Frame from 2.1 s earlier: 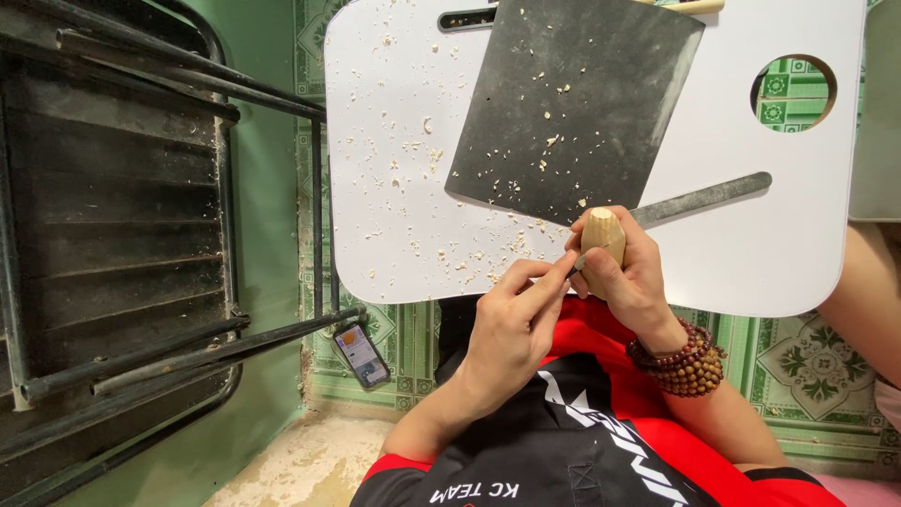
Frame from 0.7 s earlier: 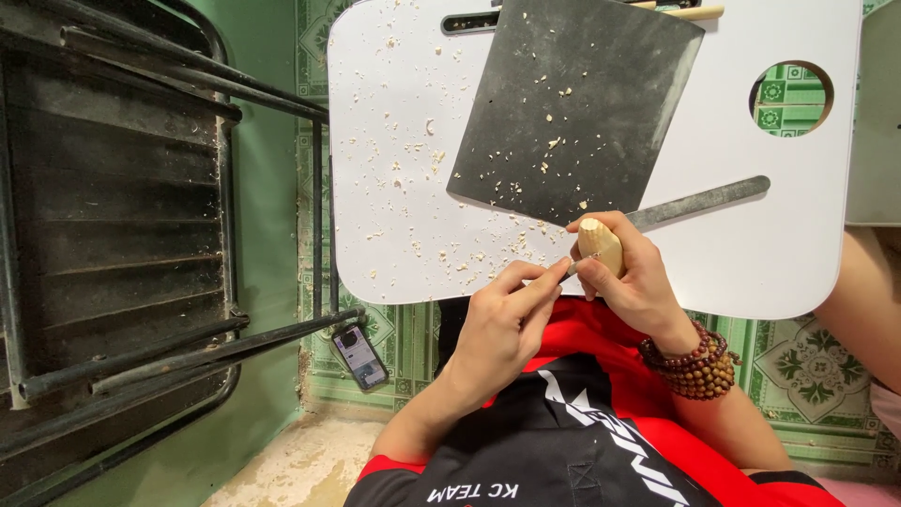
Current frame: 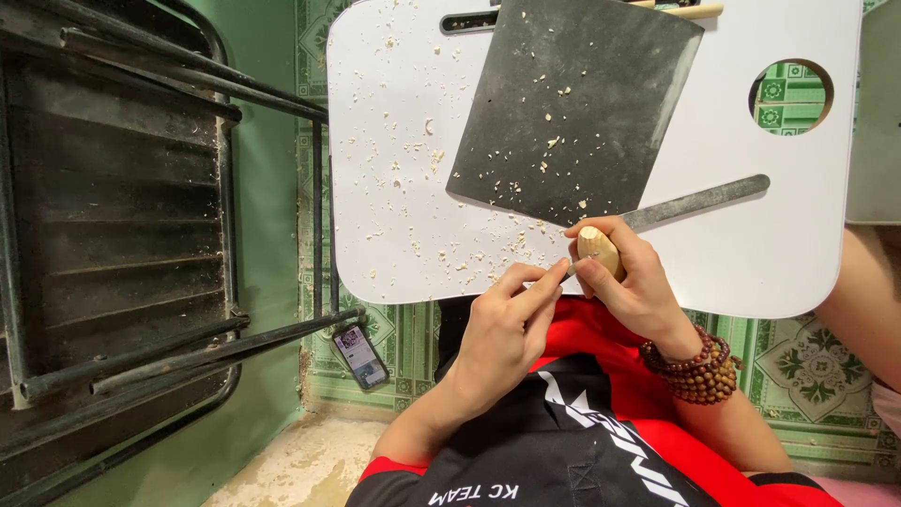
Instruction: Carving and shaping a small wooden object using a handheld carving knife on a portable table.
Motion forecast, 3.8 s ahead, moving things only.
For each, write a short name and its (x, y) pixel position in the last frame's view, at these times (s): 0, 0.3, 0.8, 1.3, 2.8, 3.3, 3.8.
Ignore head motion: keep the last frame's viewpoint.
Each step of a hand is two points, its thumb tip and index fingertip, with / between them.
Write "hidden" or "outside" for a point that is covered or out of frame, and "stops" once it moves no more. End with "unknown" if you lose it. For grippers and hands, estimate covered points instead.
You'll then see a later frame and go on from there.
right hand: (575, 261)/(567, 236) (581, 264)/(569, 246) (579, 260)/(570, 262) (576, 267)/(575, 258) (572, 269)/(575, 264) (572, 274)/(576, 260) (573, 272)/(577, 271)

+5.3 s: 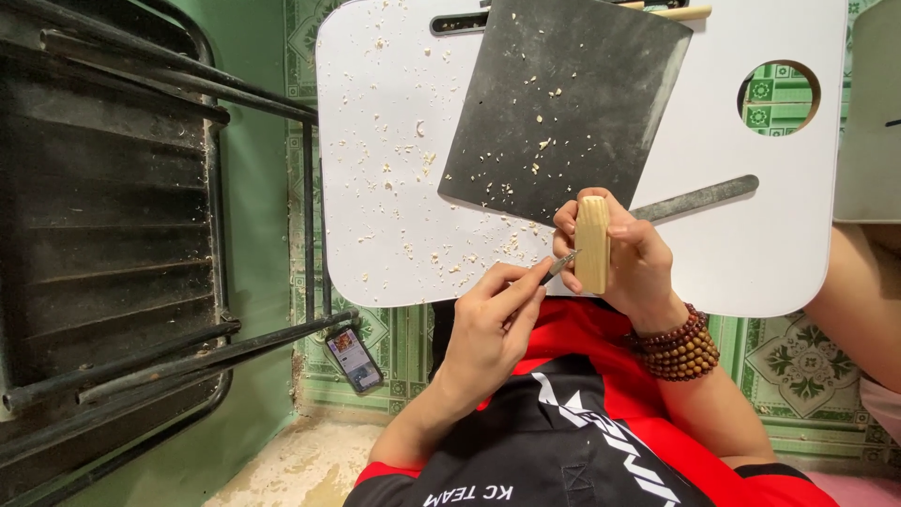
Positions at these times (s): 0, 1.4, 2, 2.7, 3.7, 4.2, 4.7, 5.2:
right hand: (618, 222)/(580, 202) (575, 250)/(560, 207) (567, 256)/(557, 216) (564, 258)/(556, 220) (555, 265)/(556, 234) (559, 270)/(559, 229) (556, 265)/(556, 241) (555, 269)/(558, 229)

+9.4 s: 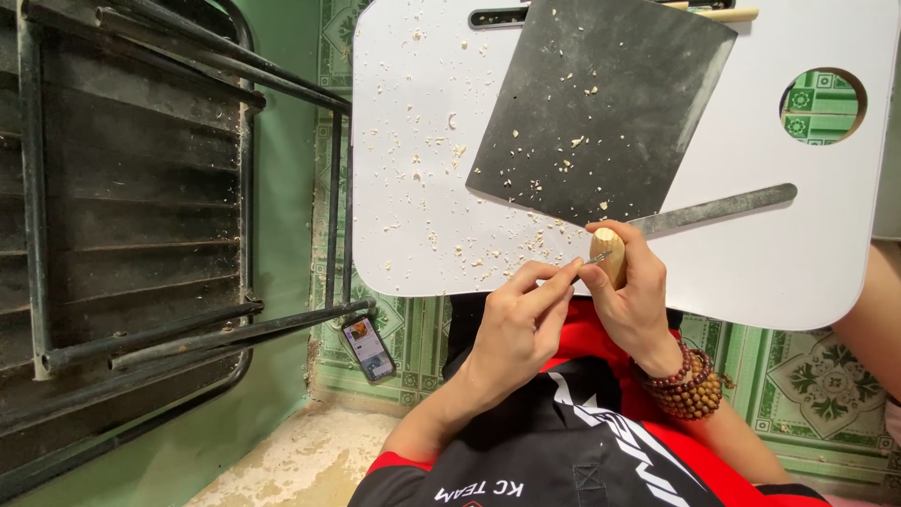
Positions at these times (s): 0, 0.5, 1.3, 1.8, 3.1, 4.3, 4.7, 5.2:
small carving knife: (581, 269) (577, 273) (583, 274) (581, 278) (547, 259) (564, 268) (562, 267) (583, 266)
left hand: (565, 290)/(586, 262) (563, 290)/(584, 261) (567, 292)/(589, 262) (567, 293)/(589, 265) (545, 280)/(563, 244) (555, 283)/(573, 257) (553, 282)/(571, 256) (573, 279)/(593, 253)
right hand: (576, 267)/(588, 230) (576, 264)/(587, 242) (582, 271)/(592, 247) (580, 272)/(594, 247) (600, 270)/(598, 227) (606, 261)/(600, 212) (603, 252)/(601, 201) (614, 263)/(594, 201)

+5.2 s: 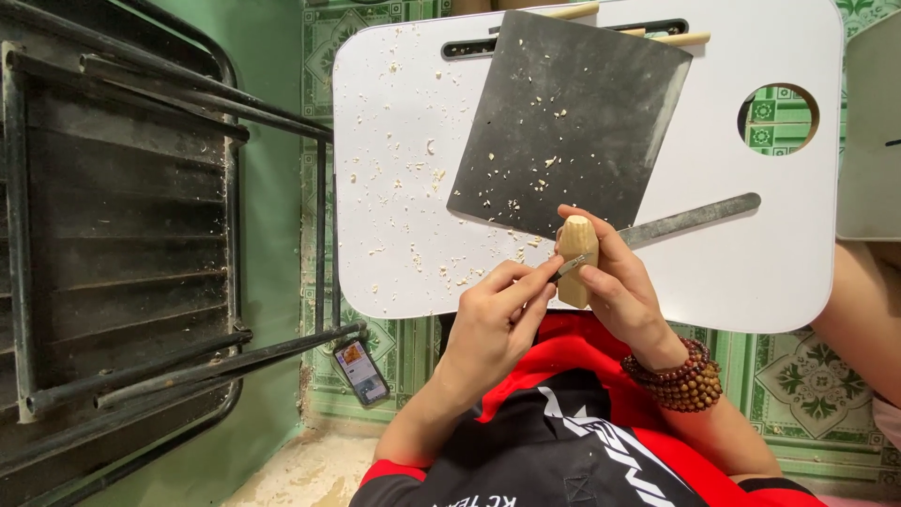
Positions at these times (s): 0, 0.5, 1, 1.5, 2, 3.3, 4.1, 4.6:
right hand: (588, 269)/(566, 210) (571, 269)/(571, 209) (567, 269)/(570, 209) (565, 266)/(565, 216) (562, 267)/(569, 217) (559, 273)/(569, 222) (555, 270)/(563, 229) (559, 269)/(560, 238)

